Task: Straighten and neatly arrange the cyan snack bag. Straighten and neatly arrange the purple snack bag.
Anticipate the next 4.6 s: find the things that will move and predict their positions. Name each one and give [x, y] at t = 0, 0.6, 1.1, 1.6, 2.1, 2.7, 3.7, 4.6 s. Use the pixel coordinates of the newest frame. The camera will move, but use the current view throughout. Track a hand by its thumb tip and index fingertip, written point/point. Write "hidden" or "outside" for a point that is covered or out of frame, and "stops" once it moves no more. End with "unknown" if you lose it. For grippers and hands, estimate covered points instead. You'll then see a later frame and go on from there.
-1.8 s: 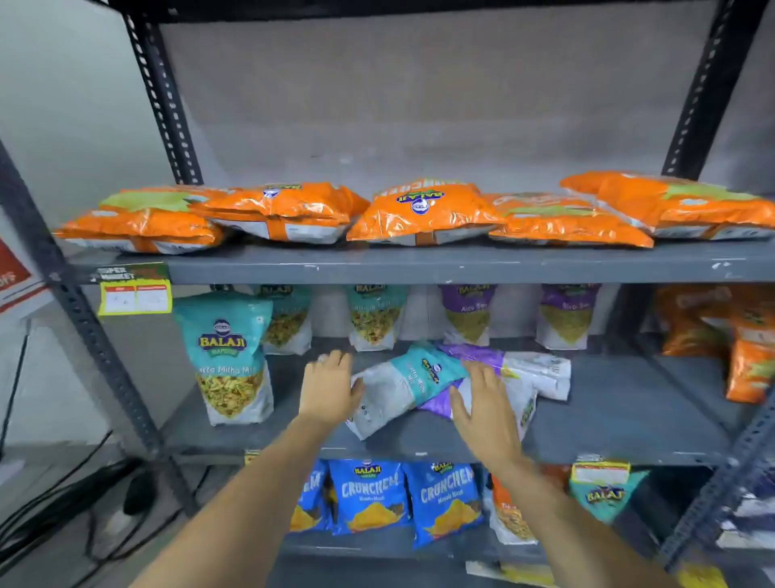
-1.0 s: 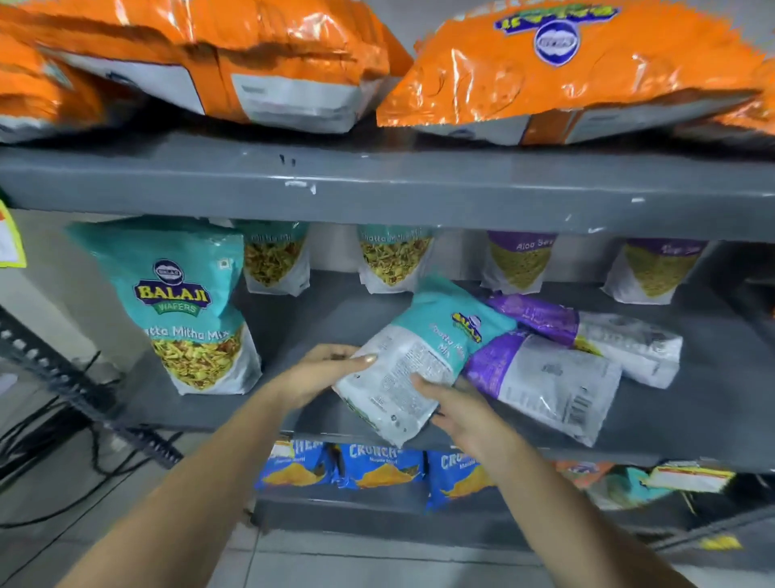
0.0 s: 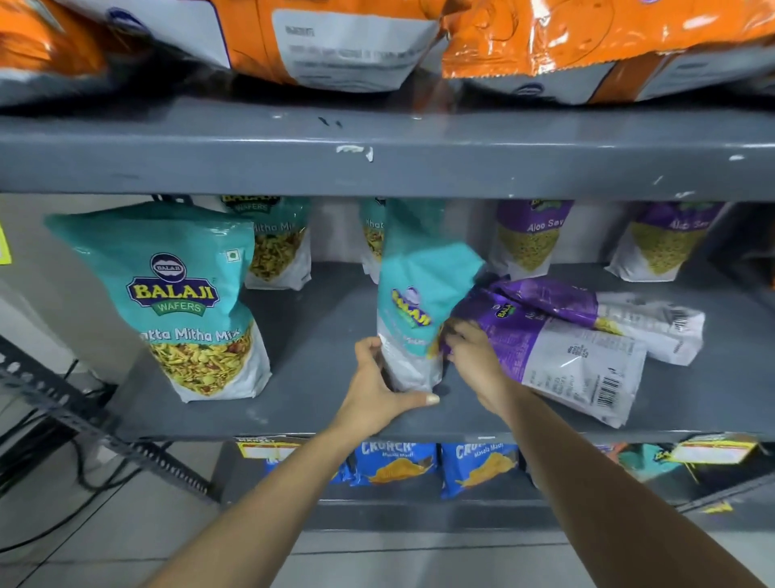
purple Aloo Sev snack bag: [603, 315] [603, 315] [603, 315] [603, 315] [599, 310] [694, 298] [759, 308] [752, 299]
left hand: [437, 400]/[390, 349] [383, 364]/[380, 326] [404, 310]/[392, 279] [414, 307]/[390, 322] [727, 329]/[745, 357] outside/[754, 356] [767, 360]/[715, 329] [767, 347]/[716, 315]
right hand: [447, 335]/[428, 323] [426, 355]/[434, 314] [421, 302]/[425, 280] [585, 267]/[581, 270] [672, 311]/[663, 328] outside/[739, 324] [764, 338]/[749, 338] outside/[764, 316]

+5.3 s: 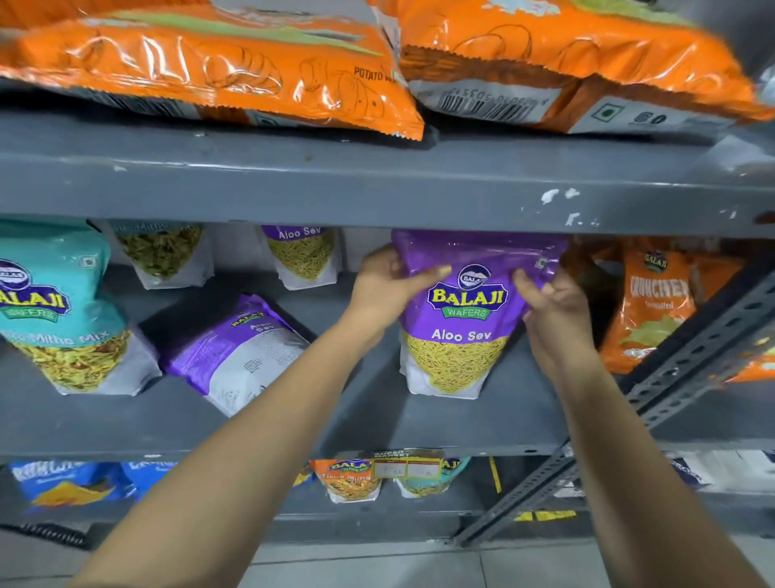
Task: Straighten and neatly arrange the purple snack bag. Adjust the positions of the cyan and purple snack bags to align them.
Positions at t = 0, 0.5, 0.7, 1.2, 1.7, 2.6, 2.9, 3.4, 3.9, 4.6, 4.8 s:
cyan Balaji snack bag: [54, 309] [54, 309] [54, 309] [54, 309] [54, 309] [54, 309] [54, 309] [54, 309] [54, 309] [87, 300] [85, 299]
purple Aloo Sev snack bag: [236, 358] [236, 358] [258, 369] [270, 333] [289, 291] [278, 295] [287, 304] [273, 303] stops
left hand: [441, 279]/[434, 261] [258, 369]/[206, 378] [258, 363]/[250, 378] [268, 385]/[263, 363] [252, 348]/[238, 371] [247, 378]/[265, 341] [267, 356]/[268, 319] [245, 291]/[248, 269] [207, 317]/[198, 302] [73, 382]/[59, 358] [51, 380]/[18, 356]
right hand: [510, 271]/[514, 265] [377, 343]/[386, 354] [294, 332]/[308, 351] [303, 384]/[305, 357] [330, 366]/[314, 337] [285, 355]/[301, 312] [283, 345]/[302, 305] [286, 292]/[295, 272] [297, 303]/[339, 293] [79, 400]/[132, 356] [93, 400]/[153, 349]

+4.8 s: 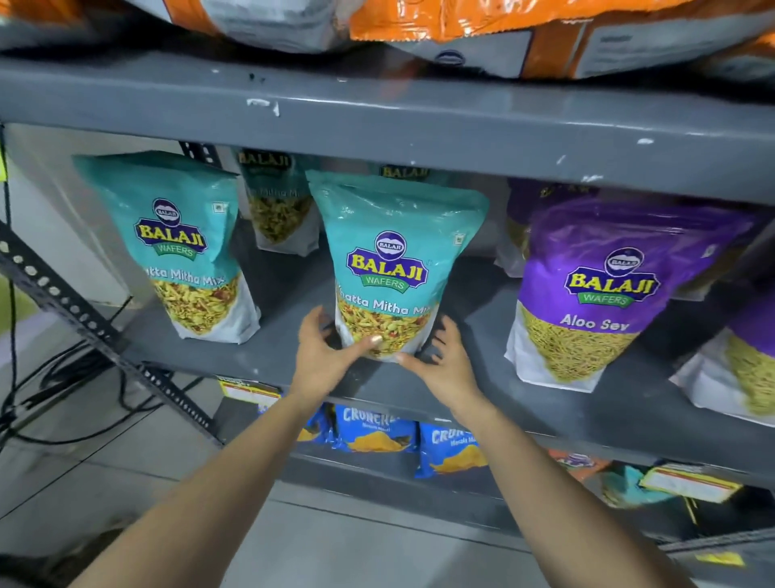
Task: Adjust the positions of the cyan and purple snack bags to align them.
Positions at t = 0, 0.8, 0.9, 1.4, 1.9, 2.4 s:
cyan Balaji snack bag: [390, 267] [363, 274] stops
purple Aloo Sev snack bag: [739, 361] [739, 361] [739, 361] [739, 361] outside outside
left hand: [375, 337]/[337, 311] [556, 384]/[519, 348] [558, 387]/[519, 350] [596, 437]/[590, 432] outside/[709, 376] outside/[745, 375]
right hand: [396, 360]/[428, 320] [571, 385]/[595, 354] [571, 388]/[595, 356] [736, 444]/outside [766, 421]/outside outside

